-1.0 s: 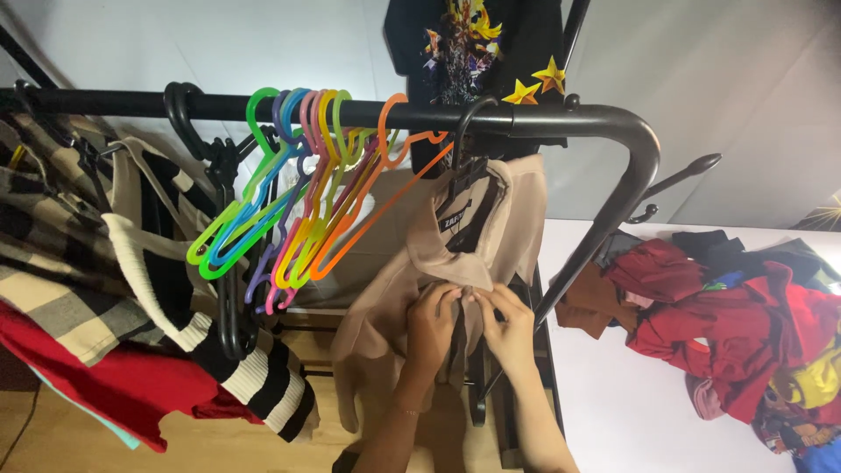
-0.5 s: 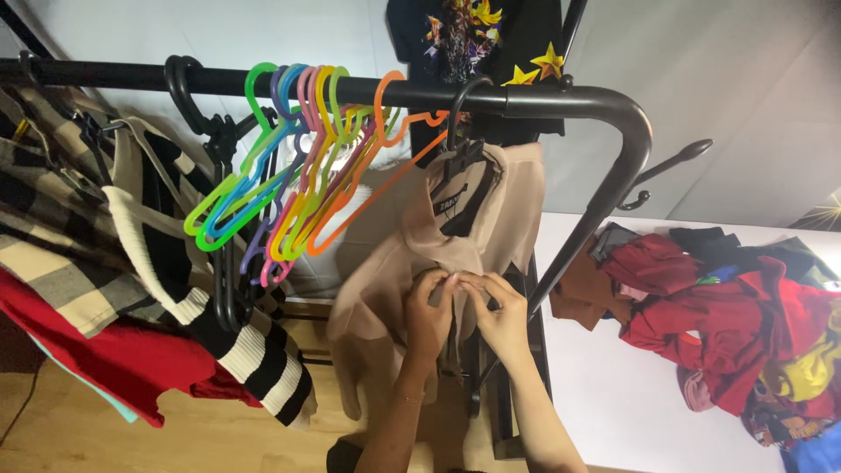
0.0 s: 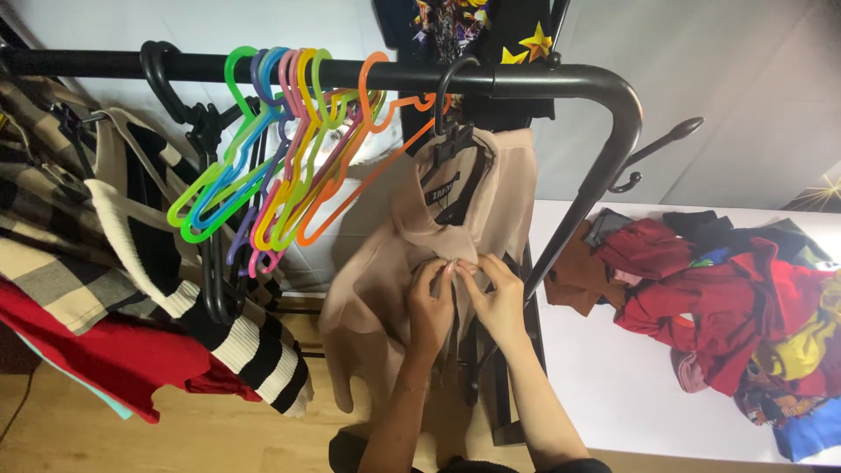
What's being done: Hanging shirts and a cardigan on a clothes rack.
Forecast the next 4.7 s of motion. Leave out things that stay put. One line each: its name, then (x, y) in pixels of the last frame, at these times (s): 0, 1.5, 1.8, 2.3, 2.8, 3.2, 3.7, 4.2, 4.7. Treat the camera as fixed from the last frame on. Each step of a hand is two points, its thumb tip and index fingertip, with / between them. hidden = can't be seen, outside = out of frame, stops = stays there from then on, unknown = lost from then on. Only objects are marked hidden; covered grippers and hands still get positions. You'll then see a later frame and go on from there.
left hand: (448, 267)/(448, 263) (450, 266)/(447, 257) (453, 267)/(450, 258) (454, 267)/(450, 259) (443, 272)/(442, 264) (438, 272)/(432, 268) (442, 293)/(443, 289) (448, 301)/(450, 295) (448, 301)/(448, 296)
right hand: (459, 271)/(466, 264) (465, 264)/(465, 260) (464, 265)/(471, 266) (465, 264)/(467, 259) (464, 279)/(465, 268) (470, 283)/(471, 278) (466, 300)/(467, 296) (462, 304)/(465, 298) (460, 305)/(462, 296)

